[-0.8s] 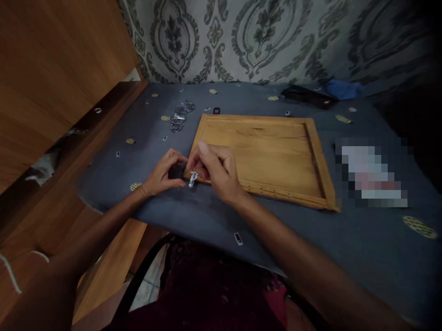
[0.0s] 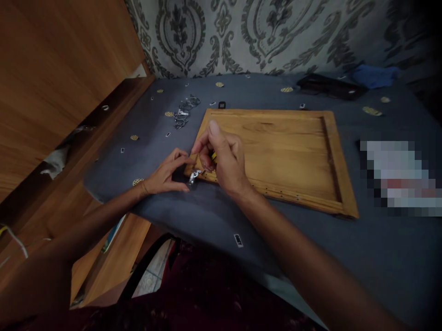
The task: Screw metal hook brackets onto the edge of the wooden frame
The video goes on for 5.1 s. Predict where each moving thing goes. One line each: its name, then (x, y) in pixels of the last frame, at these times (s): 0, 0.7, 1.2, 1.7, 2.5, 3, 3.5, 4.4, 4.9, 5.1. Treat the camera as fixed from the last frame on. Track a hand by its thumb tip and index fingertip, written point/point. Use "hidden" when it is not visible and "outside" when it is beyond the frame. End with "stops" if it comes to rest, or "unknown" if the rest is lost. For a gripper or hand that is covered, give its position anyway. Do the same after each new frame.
yellow and black screwdriver: (213, 158) (208, 146) (211, 132) (205, 134) (199, 134) (203, 139) (214, 130) (230, 144) (233, 143) (238, 146)
left hand: (188, 192)/(195, 164) (196, 190)/(202, 170) (197, 188)/(200, 171) (196, 188)/(200, 172) (196, 187)/(200, 171) (197, 188)/(200, 171) (196, 187)/(200, 171) (196, 187)/(199, 171) (190, 166)/(193, 158) (195, 139)/(197, 136)
right hand: (212, 110)/(197, 159) (211, 120)/(196, 151) (222, 66)/(203, 133) (225, 79)/(202, 140) (210, 80)/(201, 145) (200, 103)/(208, 146) (225, 58)/(208, 131) (229, 109)/(229, 150) (236, 108)/(224, 148) (179, 126)/(184, 154)

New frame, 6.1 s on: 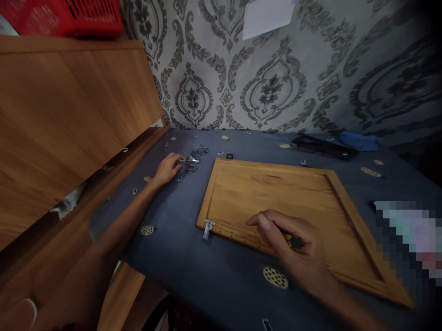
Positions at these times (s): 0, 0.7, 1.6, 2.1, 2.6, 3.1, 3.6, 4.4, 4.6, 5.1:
yellow and black screwdriver: (290, 240) (300, 252) (301, 253) (300, 217) (287, 206) (277, 196) stops
metal hook bracket: hidden hidden (191, 159) (222, 204) (225, 225) (222, 233) (220, 234) (230, 234) (231, 227) (234, 217)
wooden frame panel: (282, 213) (282, 213) (282, 213) (282, 213) (282, 213) (282, 213) (282, 213) (271, 208) (271, 204) (269, 195)
left hand: (185, 166)/(184, 159) (188, 168)/(187, 162) (191, 160)/(188, 164) (226, 197)/(222, 197) (230, 216)/(227, 217) (228, 222)/(226, 225) (228, 225)/(224, 229) (216, 189)/(210, 184) (215, 185)/(211, 182) (217, 178)/(212, 175)
right hand: (252, 213)/(249, 234) (261, 224)/(252, 238) (263, 226)/(253, 240) (310, 181)/(288, 198) unknown

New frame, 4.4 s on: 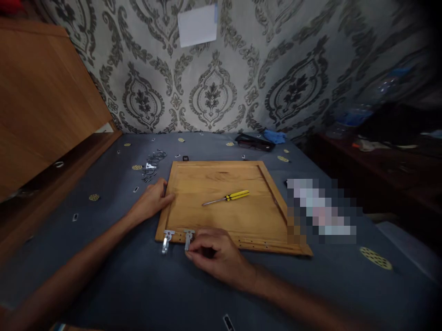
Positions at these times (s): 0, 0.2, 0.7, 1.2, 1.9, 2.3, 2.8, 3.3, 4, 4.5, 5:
metal hook bracket: (188, 239) (189, 231) (190, 220) (176, 224) (179, 225) stops
wooden frame panel: (224, 201) (224, 198) (222, 190) stops
left hand: (175, 194)/(169, 190) (173, 190)/(170, 187) (175, 183)/(170, 180) (174, 249)/(186, 215) (182, 237)/(183, 220) (181, 236)/(184, 222) (181, 237)/(181, 223) (182, 238)/(181, 219) (184, 235)/(181, 220) stops
right hand: (184, 250)/(188, 259) (185, 243)/(189, 251) (187, 230)/(189, 237) (175, 232)/(172, 241) (176, 232)/(174, 242) (179, 233)/(175, 242) (187, 226)/(184, 225) (188, 228)/(185, 227) (191, 228)/(185, 224) (191, 228)/(185, 227) (189, 228)/(187, 229)

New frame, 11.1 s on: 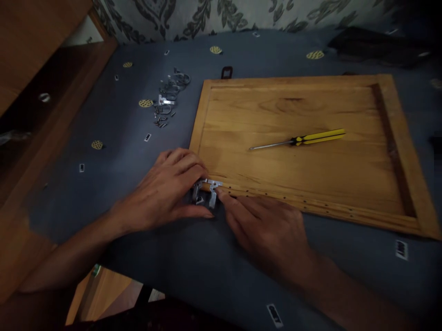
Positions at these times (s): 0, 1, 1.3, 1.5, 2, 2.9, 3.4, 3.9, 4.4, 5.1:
left hand: (215, 216)/(207, 182) (216, 212)/(212, 185) (216, 210)/(212, 184) (218, 212)/(215, 182) (219, 209)/(215, 185) (222, 214)/(218, 186) (222, 215)/(218, 187) (221, 213)/(217, 185) (162, 131)/(167, 131) (154, 125)/(158, 125)

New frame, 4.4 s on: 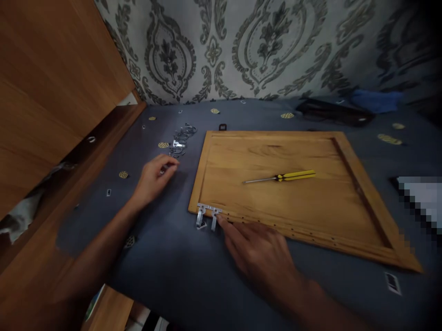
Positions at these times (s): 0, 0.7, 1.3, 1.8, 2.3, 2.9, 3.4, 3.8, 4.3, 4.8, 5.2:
small screw: hidden hidden hidden hidden (177, 167) (219, 208) (219, 208) (220, 209) (218, 209) (217, 207) hidden
left hand: (176, 167)/(179, 167) (169, 161)/(171, 161) (165, 162)/(169, 161) (165, 163)/(170, 164) (178, 171)/(177, 170) (217, 208)/(218, 213) (217, 209)/(218, 214) (221, 210)/(218, 218) (216, 208)/(216, 214) (217, 205)/(217, 209) (217, 244)/(214, 210)

